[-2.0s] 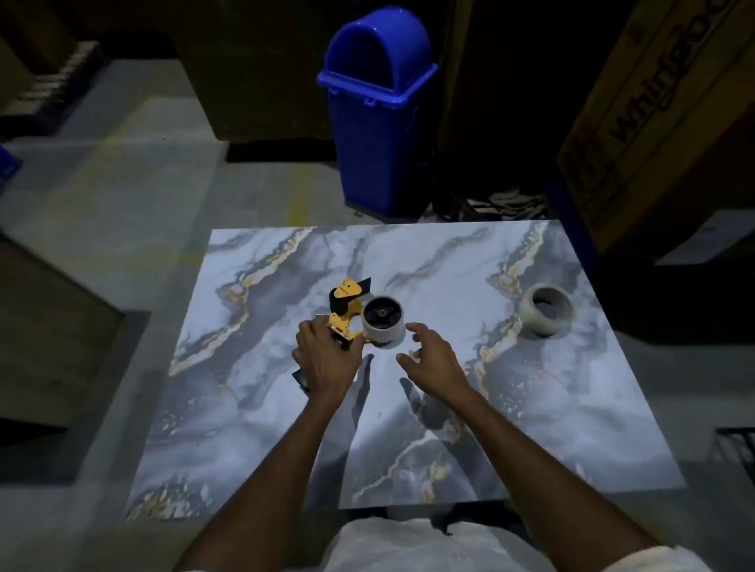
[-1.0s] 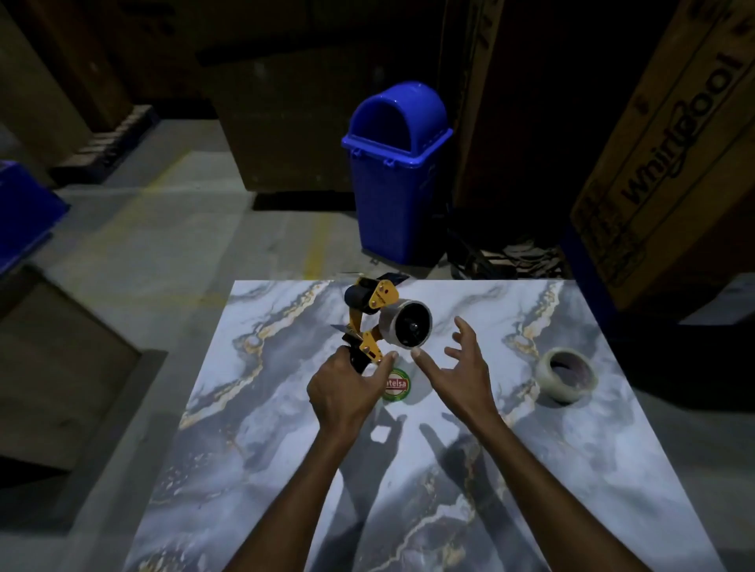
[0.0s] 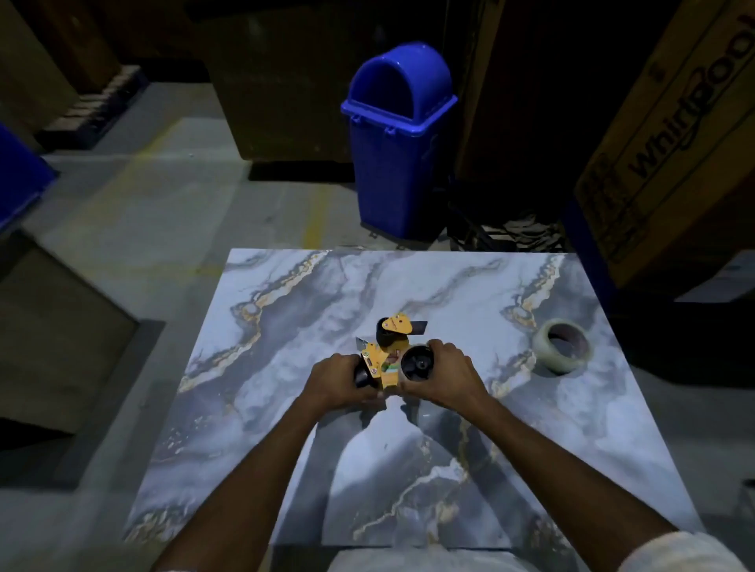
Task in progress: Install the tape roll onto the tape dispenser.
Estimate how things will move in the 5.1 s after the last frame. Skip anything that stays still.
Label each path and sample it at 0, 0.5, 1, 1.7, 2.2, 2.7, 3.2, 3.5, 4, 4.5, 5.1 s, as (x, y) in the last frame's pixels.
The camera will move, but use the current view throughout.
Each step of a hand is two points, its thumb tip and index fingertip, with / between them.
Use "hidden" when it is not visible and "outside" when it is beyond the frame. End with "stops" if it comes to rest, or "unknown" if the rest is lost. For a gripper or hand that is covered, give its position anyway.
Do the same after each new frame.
yellow and black tape dispenser: (385, 357) (403, 366) (404, 363) (401, 362) (401, 361) (402, 358) (406, 359) (406, 355) (407, 355) (402, 363) (402, 360)
empty tape core: (416, 364) (420, 377) (420, 371) (420, 369) (421, 369) (425, 369) (429, 373) (429, 366) (432, 365) (430, 367) (446, 294)
left hand: (385, 394)/(360, 375) (406, 413)/(412, 326) (404, 405)/(407, 323) (403, 404)/(407, 321) (405, 401)/(408, 321) (404, 399)/(411, 324) (409, 397)/(415, 324) (407, 396)/(414, 322) (417, 393)/(413, 326) (415, 388)/(410, 336) (411, 386)/(403, 343)
right hand: (397, 381)/(426, 359) (403, 394)/(429, 353) (404, 388)/(429, 358) (406, 385)/(429, 362) (412, 389)/(429, 354) (415, 391)/(425, 357) (426, 396)/(424, 358) (415, 385)/(435, 356) (415, 380)/(439, 353) (416, 386)/(440, 355) (433, 313)/(443, 277)

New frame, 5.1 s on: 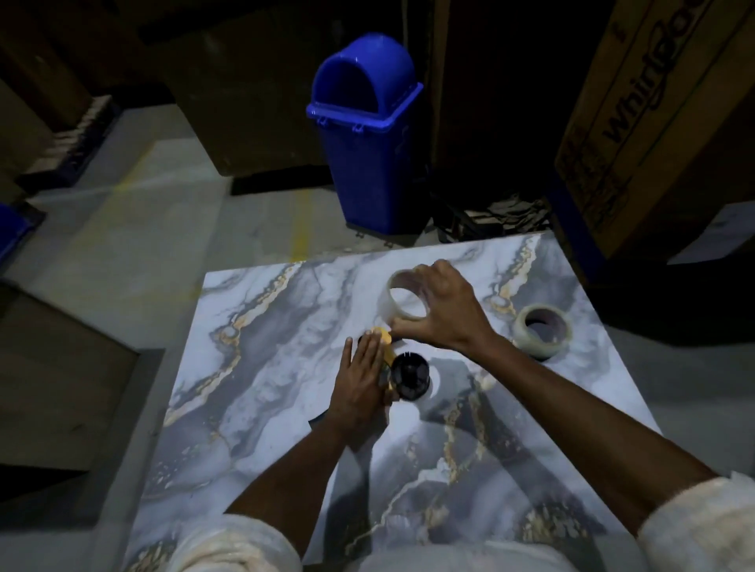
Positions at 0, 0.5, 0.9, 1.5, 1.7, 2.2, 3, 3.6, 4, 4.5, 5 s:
yellow and black tape dispenser: (386, 366) (386, 368) (400, 384) (368, 376) (368, 376) (368, 376) (368, 376) (368, 376) (368, 376) (373, 374) (375, 375)
empty tape core: (403, 301) (414, 330) (512, 393) (586, 413) stops
clear tape roll: (541, 331) (541, 331) (541, 331) (541, 331) (541, 331) (537, 328) (484, 359) (428, 379) (442, 370) (444, 363) (433, 355)
left hand: (391, 393)/(380, 351) (401, 402)/(381, 345) (459, 420)/(449, 397) (528, 461)/(503, 452) (531, 464)/(502, 450) (525, 466)/(494, 436) (474, 407)/(459, 397) (420, 396)/(426, 390) (408, 394)/(400, 384) (369, 380)/(347, 415) (382, 383)/(348, 417)
right hand: (391, 322)/(400, 284) (397, 353)/(411, 308) (503, 412)/(524, 384) (576, 442)/(600, 409) (575, 440)/(611, 398) (560, 368)/(554, 341) (515, 381)/(511, 376) (443, 408)/(442, 392) (451, 409)/(452, 390) (458, 401)/(455, 379) (467, 403)/(443, 386)

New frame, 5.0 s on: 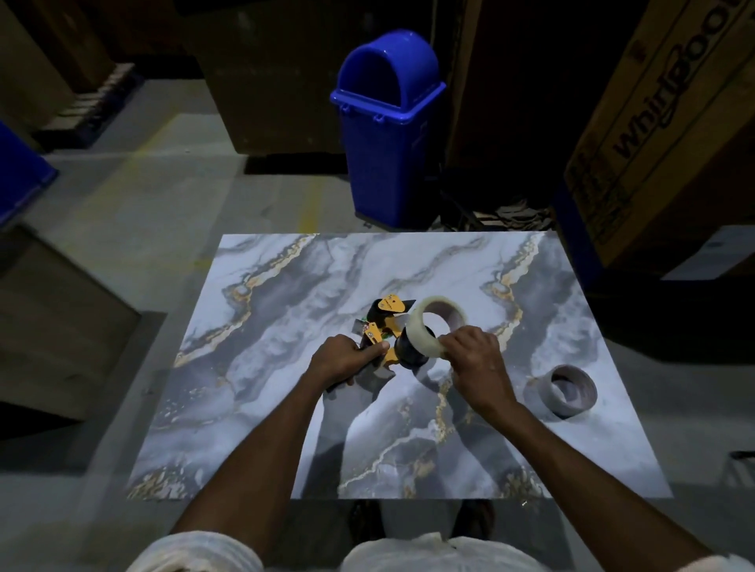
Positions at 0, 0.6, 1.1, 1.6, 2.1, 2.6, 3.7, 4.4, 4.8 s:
yellow and black tape dispenser: (379, 339) (379, 346) (378, 346) (377, 346) (378, 345) (377, 343) (382, 335) (388, 318) (385, 317)
clear tape roll: (434, 327) (418, 345) (418, 347) (415, 347) (415, 350) (412, 350) (414, 343) (415, 322) (416, 317)
left hand: (387, 342)/(352, 369) (385, 353)/(352, 381) (384, 355)/(353, 380) (384, 356)/(349, 377) (384, 354)/(345, 373) (383, 350)/(344, 373) (385, 362)/(354, 371) (384, 347)/(370, 348) (385, 346)/(369, 346)
right hand: (463, 367)/(443, 349) (443, 381)/(427, 364) (431, 376)/(422, 354) (407, 373)/(422, 327) (410, 381)/(417, 326) (405, 386)/(415, 331) (406, 359)/(420, 336) (406, 338)/(412, 328) (404, 332)/(409, 331)

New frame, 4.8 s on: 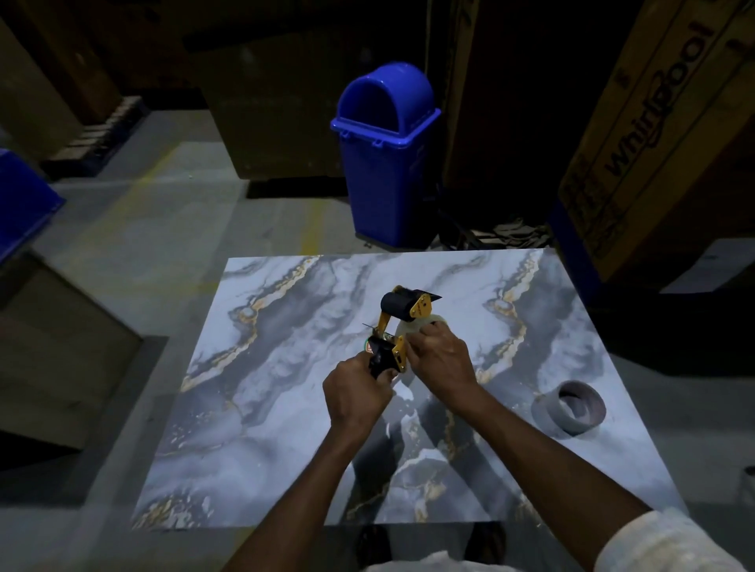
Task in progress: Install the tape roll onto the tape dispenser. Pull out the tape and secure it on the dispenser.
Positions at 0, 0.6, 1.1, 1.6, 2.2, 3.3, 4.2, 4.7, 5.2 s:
yellow and black tape dispenser: (390, 336) (392, 346) (398, 356) (396, 343) (401, 334) (432, 343) (434, 341) (437, 338) (438, 351)
clear tape roll: (422, 336) (415, 350) (420, 360) (423, 351) (424, 371) (431, 338) (429, 333) (431, 331) (435, 339)
left hand: (393, 365)/(377, 366) (389, 371)/(373, 368) (396, 383)/(378, 381) (396, 372)/(370, 379) (388, 330)/(367, 318) (407, 329)/(432, 328) (418, 318)/(421, 329) (416, 312)/(418, 324) (431, 317)/(424, 335)
right hand: (410, 351)/(416, 350) (408, 347)/(418, 342) (422, 347)/(425, 347) (408, 361)/(429, 327) (413, 382)/(445, 333) (437, 336)/(451, 315) (436, 326)/(436, 298) (432, 334)/(443, 292) (446, 316)/(438, 304)

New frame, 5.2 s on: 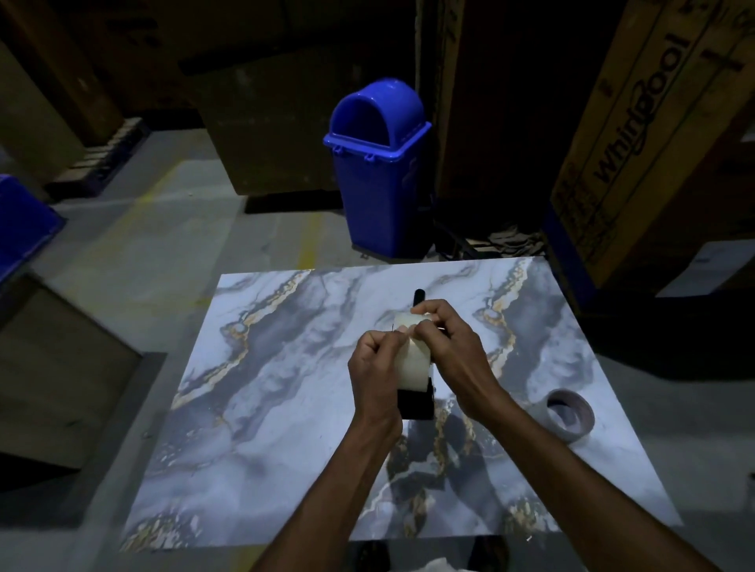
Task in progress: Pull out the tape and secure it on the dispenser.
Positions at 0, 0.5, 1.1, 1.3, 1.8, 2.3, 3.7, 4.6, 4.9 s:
yellow and black tape dispenser: (414, 363) (401, 362) (399, 363) (395, 363) (393, 364) (393, 364) (385, 370) (392, 355) (392, 349)
clear tape roll: (412, 351) (402, 351) (400, 351) (394, 350) (394, 352) (393, 353) (388, 357) (378, 345) (377, 336)
left hand: (407, 330)/(401, 348) (401, 337)/(394, 347) (398, 335)/(397, 341) (387, 332)/(391, 339) (392, 333)/(394, 339) (390, 331)/(394, 335) (382, 346)/(377, 351) (359, 343)/(368, 341) (352, 335)/(365, 331)
right hand: (421, 329)/(414, 317) (405, 328)/(409, 315) (416, 316)/(418, 325) (407, 342)/(406, 319) (416, 344)/(422, 336) (405, 329)/(410, 321) (403, 320)/(399, 327) (412, 316)/(435, 339) (400, 339)/(404, 342)

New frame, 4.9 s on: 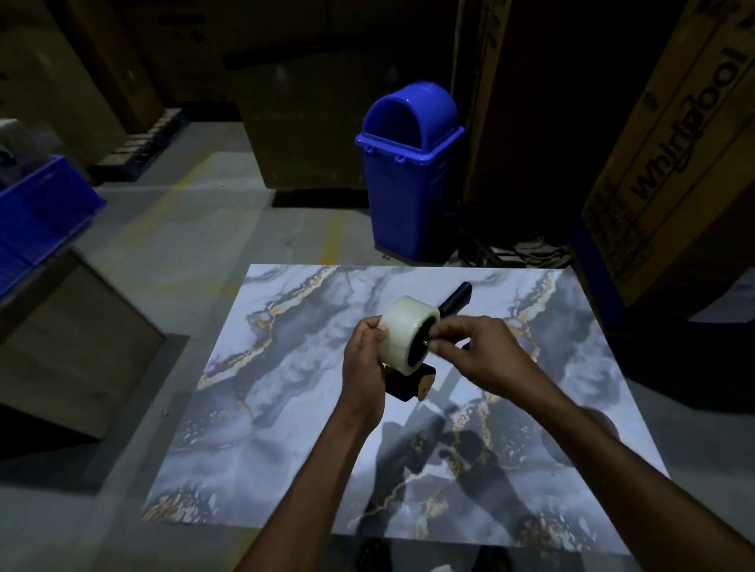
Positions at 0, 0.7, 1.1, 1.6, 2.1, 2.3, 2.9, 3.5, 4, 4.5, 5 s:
clear tape roll: (407, 335) (414, 331) (417, 336) (411, 341) (411, 336) (415, 334) (420, 334) (415, 333) (422, 331) (419, 332) (426, 332)
left hand: (383, 332)/(395, 329) (396, 318)/(398, 330) (406, 313)/(407, 335) (399, 315)/(398, 333) (397, 313)/(402, 327) (400, 314)/(407, 326) (408, 322)/(412, 331) (396, 315)/(397, 334) (417, 323)/(415, 335) (411, 330)/(407, 334) (426, 333)/(417, 342)
right hand: (429, 340)/(432, 344) (423, 325)/(420, 328) (423, 325)/(423, 330) (441, 326)/(430, 342) (428, 329)/(431, 325) (416, 331)/(422, 324) (425, 304)/(423, 335) (414, 321)/(422, 345) (437, 315)/(431, 338) (427, 327)/(425, 343) (447, 317)/(435, 338)

